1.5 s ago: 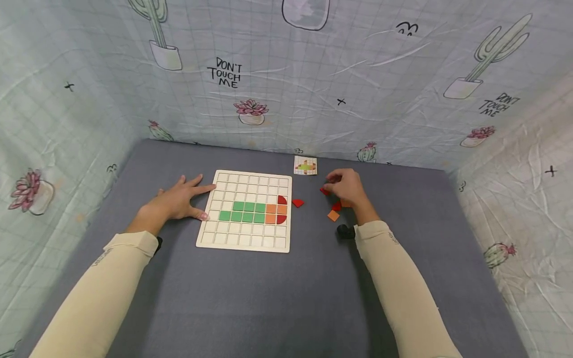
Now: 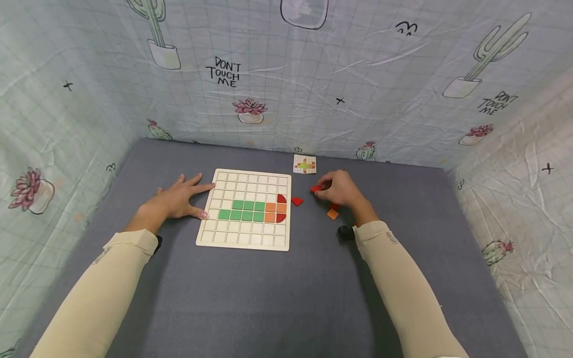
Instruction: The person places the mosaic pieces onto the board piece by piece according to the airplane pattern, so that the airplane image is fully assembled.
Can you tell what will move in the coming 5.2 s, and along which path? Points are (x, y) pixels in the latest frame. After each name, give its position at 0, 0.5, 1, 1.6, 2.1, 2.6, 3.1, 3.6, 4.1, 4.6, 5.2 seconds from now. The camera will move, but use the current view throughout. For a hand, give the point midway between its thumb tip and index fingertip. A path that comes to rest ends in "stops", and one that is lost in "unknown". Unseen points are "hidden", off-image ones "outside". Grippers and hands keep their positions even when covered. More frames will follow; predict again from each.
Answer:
red quarter-circle tile: (316, 189) (301, 189) (285, 193) (271, 195) (257, 196) (245, 201) (234, 204) (228, 202) stops
right hand: (315, 191) (299, 193) (283, 196) (267, 198) (255, 199) (243, 203) (232, 206) (224, 204) (223, 205) (223, 205) (245, 190)

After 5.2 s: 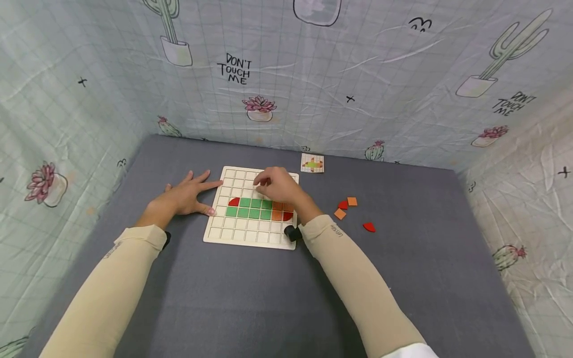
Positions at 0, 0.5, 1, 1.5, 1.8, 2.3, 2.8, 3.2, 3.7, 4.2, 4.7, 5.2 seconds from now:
red quarter-circle tile: (304, 200) (303, 200) (305, 200) (306, 201) (305, 198) (290, 195) (268, 198) (255, 201) (241, 204) (231, 207) (222, 210) (219, 211)
right hand: (253, 188) (302, 198) (304, 203) (304, 203) (304, 200) (288, 197) (267, 201) (253, 203) (239, 206) (228, 209) (220, 211) (217, 212)

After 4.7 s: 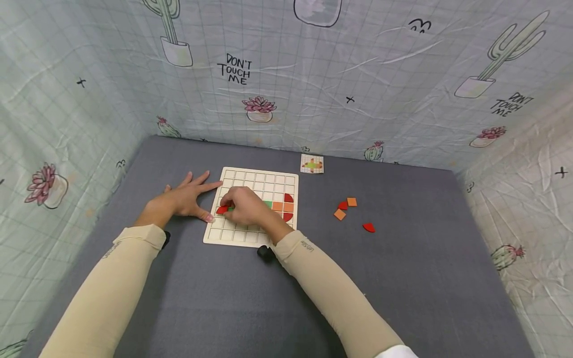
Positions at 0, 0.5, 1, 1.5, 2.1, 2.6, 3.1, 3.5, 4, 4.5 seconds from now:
orange square tile: (352, 202) (352, 202) (352, 202) (352, 202) (352, 202) (353, 201) (353, 203) (352, 199) (332, 193) (307, 193)
right hand: (220, 212) (217, 212) (217, 212) (222, 208) (287, 189) (350, 199) (352, 205) (351, 202) (331, 195) (304, 194)

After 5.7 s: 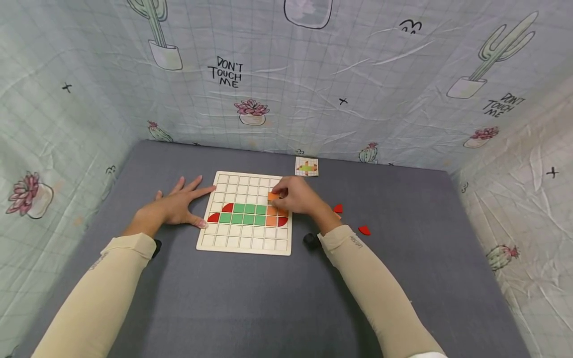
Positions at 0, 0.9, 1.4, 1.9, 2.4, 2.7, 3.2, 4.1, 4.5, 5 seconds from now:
orange square tile: (273, 197) (260, 197) (254, 197) stops
right hand: (270, 199) (256, 199) (250, 199) (247, 199) (247, 199) (246, 197) (286, 190) (338, 210) (338, 208) (331, 202)

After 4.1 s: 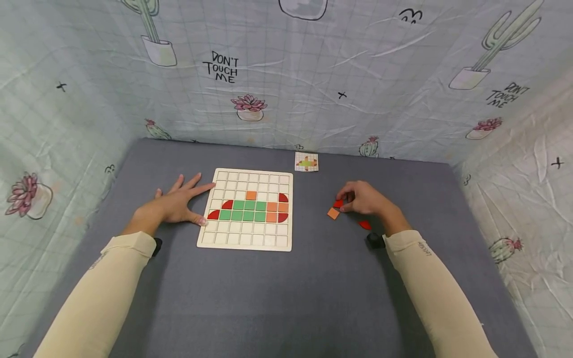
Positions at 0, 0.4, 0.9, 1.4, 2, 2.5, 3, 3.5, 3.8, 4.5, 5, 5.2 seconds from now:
red quarter-circle tile: (338, 203) (340, 200) (333, 195) (317, 192) (298, 189) (285, 187) (269, 185) (256, 184) (252, 184) stops
right hand: (338, 206) (338, 204) (331, 199) (315, 196) (296, 193) (282, 191) (266, 188) (252, 186) stops

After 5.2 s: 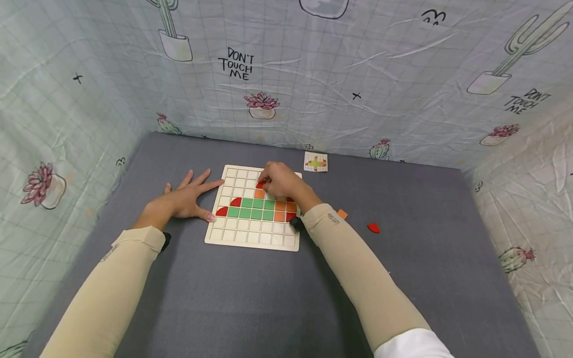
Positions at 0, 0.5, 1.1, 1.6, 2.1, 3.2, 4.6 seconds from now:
orange square tile: (342, 214) (342, 214) (342, 214) (343, 214) (335, 215) (291, 223) (255, 224)
right hand: (258, 185) (273, 181) (337, 211) (341, 217) (333, 218) (289, 226) (252, 226)

